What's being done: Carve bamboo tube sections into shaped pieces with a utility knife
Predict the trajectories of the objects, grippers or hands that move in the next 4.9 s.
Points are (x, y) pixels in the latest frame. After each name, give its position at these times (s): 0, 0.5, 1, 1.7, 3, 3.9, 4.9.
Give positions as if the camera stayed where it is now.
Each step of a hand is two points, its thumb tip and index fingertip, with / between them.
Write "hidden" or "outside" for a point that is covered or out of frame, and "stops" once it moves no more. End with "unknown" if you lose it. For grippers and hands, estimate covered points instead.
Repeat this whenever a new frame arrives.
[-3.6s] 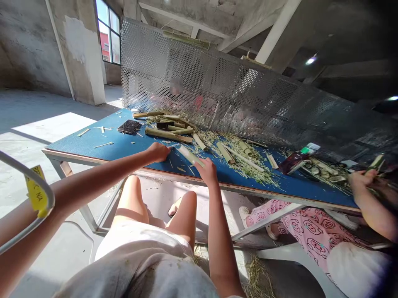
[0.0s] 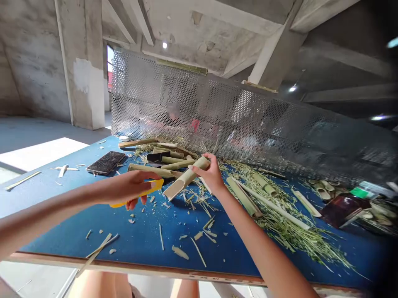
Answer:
green bamboo tube with scooped end: (187, 177) (200, 168) (208, 177) (207, 175) (221, 228) stops
yellow utility knife: (142, 192) (174, 189) (181, 191) (167, 210) (198, 213) (191, 220) (193, 213)
left hand: (151, 187)/(159, 178) (181, 181)/(183, 174) (173, 194)/(184, 184) (178, 192)/(176, 184) (189, 229)/(206, 213) (172, 231)/(197, 215) (185, 218)/(198, 213)
right hand: (190, 165)/(201, 158) (200, 158)/(210, 156) (211, 160)/(218, 160) (210, 163)/(218, 160) (229, 230)/(236, 237) (229, 234)/(236, 240) (230, 235)/(236, 240)

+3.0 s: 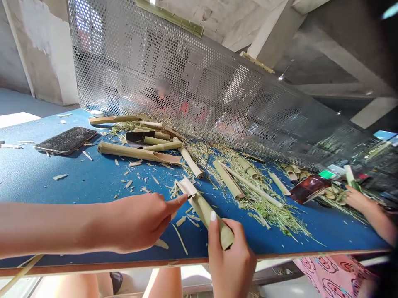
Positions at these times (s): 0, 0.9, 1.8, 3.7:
green bamboo tube with scooped end: (205, 212) (205, 213) (206, 211) (199, 192)
yellow utility knife: (180, 199) (172, 206) (174, 199) (173, 190)
left hand: (169, 218)/(189, 198) (148, 220)/(180, 200) (165, 204)/(181, 198) (162, 197)/(178, 192)
right hand: (214, 215)/(219, 220) (213, 219)/(219, 223) (214, 219)/(219, 223) (213, 203)/(211, 197)

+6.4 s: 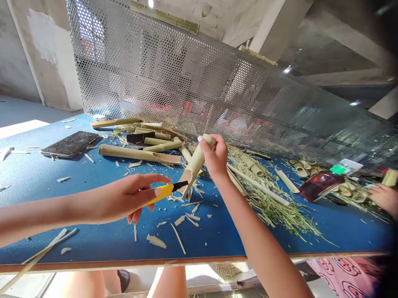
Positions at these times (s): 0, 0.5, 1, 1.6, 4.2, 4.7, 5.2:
green bamboo tube with scooped end: (196, 163) (193, 163) (216, 176) (159, 178) hidden (135, 204) (136, 204)
yellow utility knife: (159, 193) (138, 194) (115, 195) (190, 162) (181, 170) (163, 188) (164, 195)
right hand: (200, 138)/(206, 139) (195, 144)/(203, 137) (222, 163)/(229, 163) (191, 157)/(181, 169) (173, 172)/(184, 179) (154, 185)/(171, 194) (154, 189)/(171, 201)

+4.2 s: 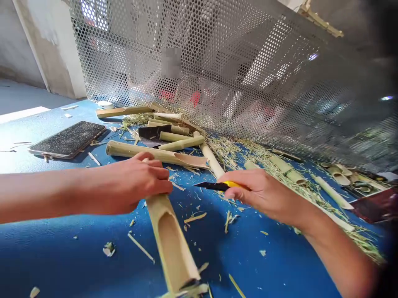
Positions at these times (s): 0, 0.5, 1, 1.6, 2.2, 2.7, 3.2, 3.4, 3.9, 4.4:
green bamboo tube with scooped end: hidden (157, 232) (159, 232) (209, 215) (210, 219) stops
yellow utility knife: (229, 186) (197, 209) (196, 216) (228, 199) (236, 198) (236, 202) (240, 202) (241, 205) (244, 202) (244, 201)
right hand: (223, 192)/(228, 197) (187, 208)/(205, 214) (185, 211)/(203, 222) (222, 203)/(229, 207) (229, 199)/(239, 207) (230, 202)/(243, 215) (234, 202)/(243, 207) (235, 203)/(246, 209) (235, 203)/(250, 208) (235, 202)/(252, 206)

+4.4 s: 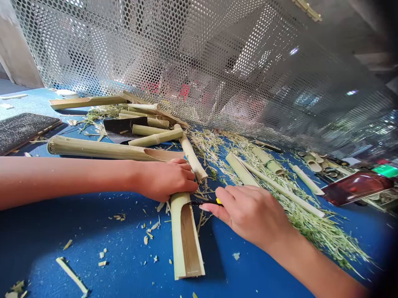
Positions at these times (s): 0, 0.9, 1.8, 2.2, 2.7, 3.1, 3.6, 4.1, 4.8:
left hand: (178, 195)/(181, 197) (179, 194)/(181, 197) (174, 189)/(180, 193) stops
right hand: (206, 204)/(227, 206) (207, 205)/(225, 210) (207, 204)/(223, 201) (205, 203)/(219, 204) (204, 203)/(218, 205) (203, 202)/(217, 201) (201, 203)/(218, 201) (202, 205)/(218, 204) (200, 204)/(216, 204)

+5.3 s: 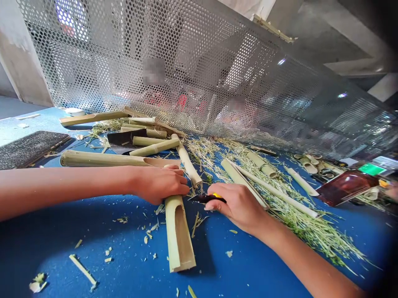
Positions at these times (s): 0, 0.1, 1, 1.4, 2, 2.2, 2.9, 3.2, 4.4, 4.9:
yellow utility knife: (214, 198) (214, 198) (199, 201) (195, 201) (195, 203) (196, 204) (198, 204) (198, 210) (201, 209) (206, 206)
left hand: (166, 196)/(174, 201) (164, 196)/(175, 202) (176, 178)/(184, 186) (183, 186)/(178, 191) (185, 185)/(176, 191) stops
right hand: (204, 205)/(209, 203) (204, 203)/(205, 202) (191, 203)/(207, 211) (187, 202)/(206, 206) (193, 202)/(208, 209) (194, 201)/(209, 210) (192, 205)/(211, 209) (194, 207)/(210, 212) (193, 210)/(214, 212) (197, 207)/(216, 210)

